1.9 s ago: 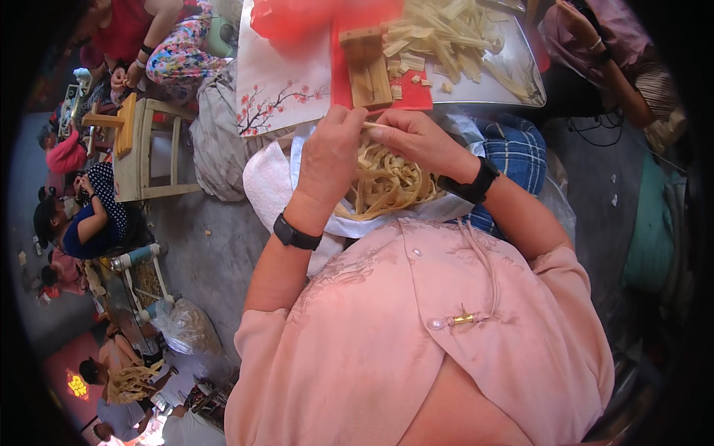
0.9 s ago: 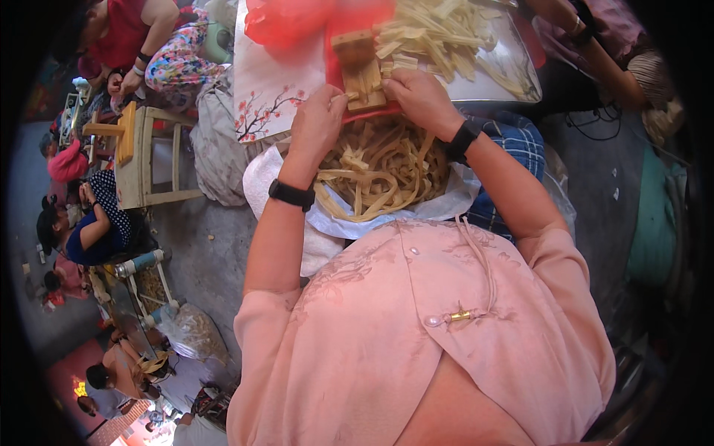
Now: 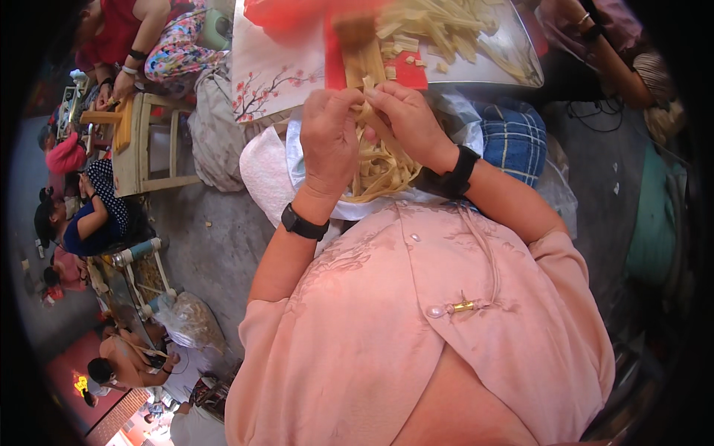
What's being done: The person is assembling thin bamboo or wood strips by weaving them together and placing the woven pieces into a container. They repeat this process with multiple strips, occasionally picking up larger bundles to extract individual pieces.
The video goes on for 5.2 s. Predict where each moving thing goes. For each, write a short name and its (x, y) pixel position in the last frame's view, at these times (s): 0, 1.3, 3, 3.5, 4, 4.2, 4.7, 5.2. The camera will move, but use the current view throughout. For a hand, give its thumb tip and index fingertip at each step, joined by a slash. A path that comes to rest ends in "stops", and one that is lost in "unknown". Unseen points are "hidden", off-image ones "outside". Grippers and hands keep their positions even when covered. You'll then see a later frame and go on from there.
long pale yellow strip: (371, 106) (373, 93) (409, 140) (533, 143) (444, 137) (343, 145) (395, 119) (423, 122)
left hand: (355, 115)/(366, 102) (347, 95)/(353, 90) (416, 165)/(413, 153) (401, 169)/(400, 166) (361, 125)/(378, 135) (45, 203)/(73, 196) (388, 184)/(385, 164) (406, 175)/(394, 196)
right hand: (371, 95)/(369, 109) (408, 64)/(397, 87) (403, 62)/(407, 85) unknown

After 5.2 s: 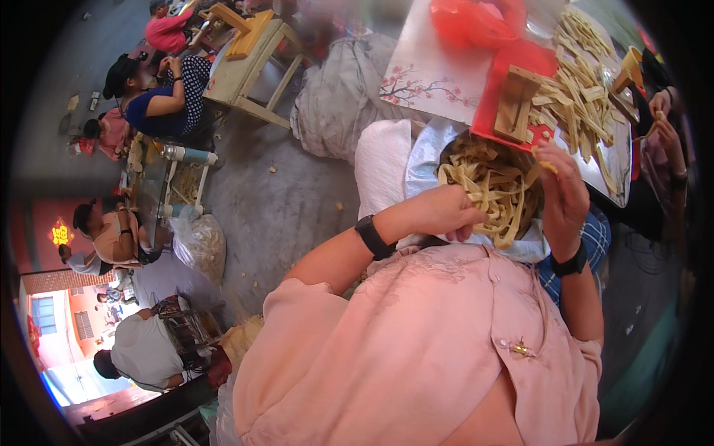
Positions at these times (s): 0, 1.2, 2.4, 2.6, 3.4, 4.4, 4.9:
long pale yellow strip: (524, 184) (484, 157) (495, 151) (491, 176) (490, 129) (451, 161) (459, 179)
left hand: (485, 220)/(463, 233) (482, 156)/(493, 144) (491, 171)/(497, 135) (493, 192)/(485, 171) (482, 126)/(485, 128) (476, 147)/(496, 170) (486, 153)/(502, 163)
right hand: (547, 174)/(546, 163) (498, 166)/(489, 173) (513, 153)/(507, 157) (501, 166)/(496, 171) (508, 136)/(510, 147) (468, 169)/(475, 159) (471, 189)/(475, 180)

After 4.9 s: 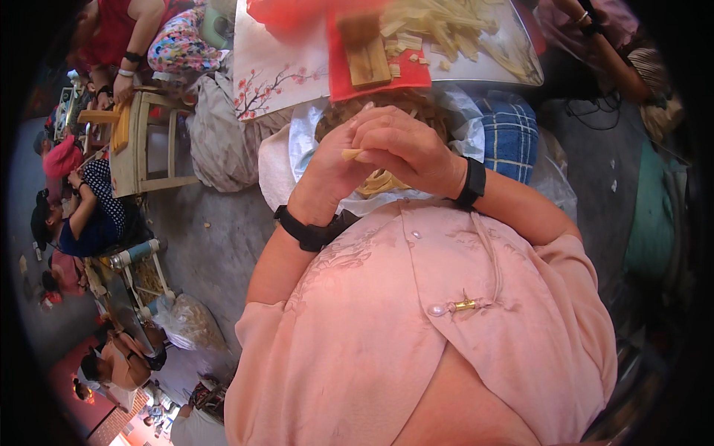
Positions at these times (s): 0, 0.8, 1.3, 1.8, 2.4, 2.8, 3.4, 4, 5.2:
long pale yellow strip: (353, 154) (370, 109) (365, 110) (388, 96) (377, 108) (376, 111) (379, 108) (392, 122) (366, 65)
left hand: (368, 111)/(390, 112) (353, 107)/(363, 88) (359, 101)/(367, 98) (372, 100)/(375, 99) (363, 104)/(376, 112) (384, 115)/(378, 102) (370, 110)/(384, 113) (376, 137)/(383, 125) (349, 71)/(355, 66)
right hand: (368, 158)/(366, 147) (372, 97)/(371, 115) (382, 107)/(370, 115) (413, 53)/(411, 73) (389, 95)/(381, 99) (389, 108)/(378, 103) (391, 101)/(378, 97) (400, 77)/(392, 85) (385, 62)/(390, 76)

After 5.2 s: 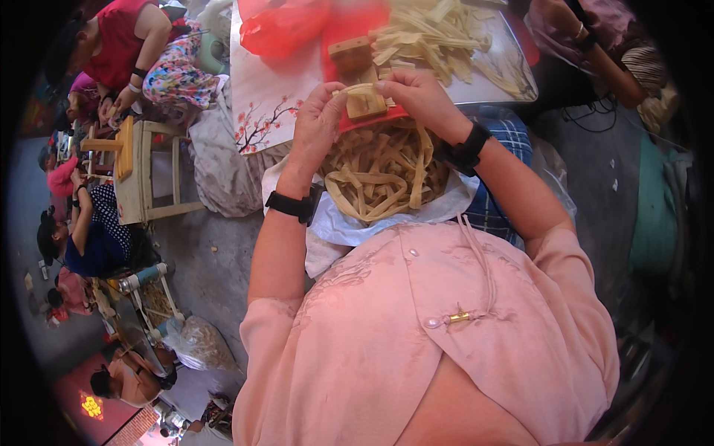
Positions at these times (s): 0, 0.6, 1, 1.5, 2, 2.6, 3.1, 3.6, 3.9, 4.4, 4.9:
long pale yellow strip: (363, 89) (356, 110) (365, 138) (356, 132) (365, 117) (368, 125) (364, 106) (366, 95) (384, 99) (361, 138) (369, 146)
left hand: (347, 96)/(352, 90) (367, 134)/(381, 144) (377, 148)/(384, 150) (349, 131)/(352, 117) (359, 126)/(366, 115) (356, 132)/(355, 105) (362, 114)/(362, 105) (351, 100)/(341, 99) (329, 97)/(319, 90) (382, 168)/(384, 159) (371, 145)/(388, 142)
right hand: (381, 86)/(387, 98) (371, 123)/(369, 118) (371, 138)/(367, 139) (366, 139)/(370, 142) (379, 123)/(372, 126) (382, 115)/(383, 119) (380, 101)/(387, 113) (383, 87)/(388, 94) (390, 99)/(391, 109) (384, 142)/(381, 129) (374, 156)/(368, 148)

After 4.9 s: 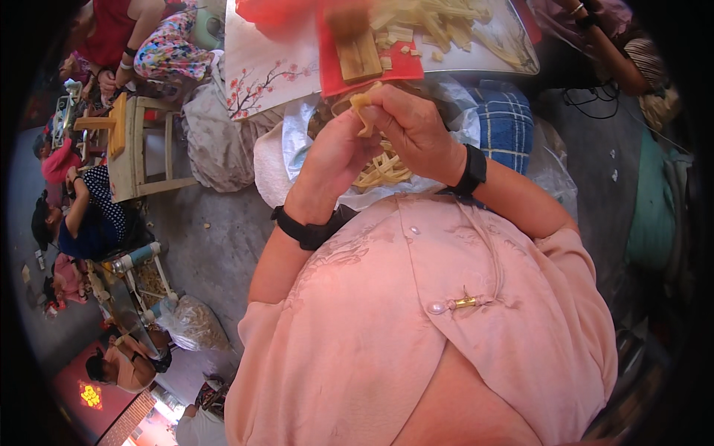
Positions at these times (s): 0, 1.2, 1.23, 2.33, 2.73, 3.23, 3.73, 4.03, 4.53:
long pale yellow strip: (363, 111) (368, 97) (369, 95) (357, 74) (360, 62) (395, 66) (401, 85) (401, 109) (418, 105)
left hand: (366, 112)/(382, 110) (354, 102)/(358, 92) (349, 100)/(352, 91) (350, 76)/(350, 69) (338, 69)/(334, 65) (348, 86)/(348, 76) (399, 110)/(398, 102) (409, 110)/(409, 105) (408, 106)/(406, 104)
right hand: (368, 119)/(361, 111) (389, 72)/(381, 87) (396, 67)/(387, 85) (376, 69)/(386, 79) (375, 56)/(384, 63) (386, 69)/(388, 80) (412, 75)/(411, 78) (399, 106)/(407, 111) (420, 88)/(432, 101)

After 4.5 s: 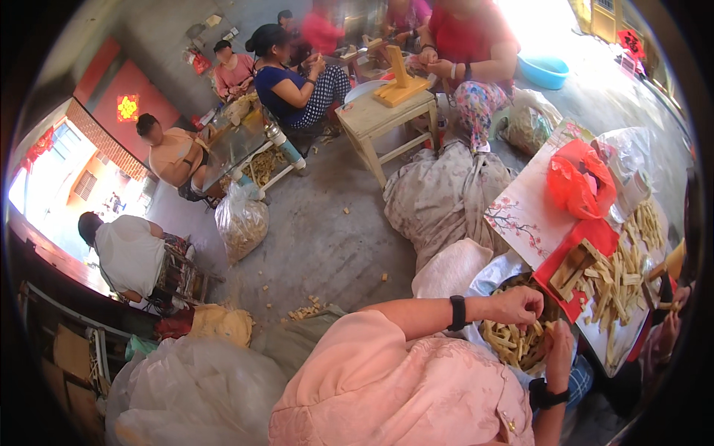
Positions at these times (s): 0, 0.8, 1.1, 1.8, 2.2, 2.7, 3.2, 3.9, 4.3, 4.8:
long pale yellow strip: (544, 327) (506, 295) (536, 289) (561, 271) (554, 275) (564, 312) (529, 312) (546, 273) (552, 268) (506, 291)
left hand: (538, 321)/(538, 319) (506, 291)/(507, 300) (524, 278)/(527, 282) (556, 263)/(559, 266) (547, 262)/(556, 266) (547, 297)/(552, 293) (516, 324)/(521, 314) (539, 266)/(536, 269) (542, 258)/(535, 258) (527, 292)/(531, 309)
right hand: (558, 320)/(553, 333) (520, 299)/(517, 295) (550, 289)/(547, 295) (550, 297)/(558, 299) (545, 295)/(538, 296) (594, 323)/(580, 323) (543, 305)/(540, 307) (556, 283)/(549, 295) (562, 277)/(557, 287) (515, 305)/(520, 297)

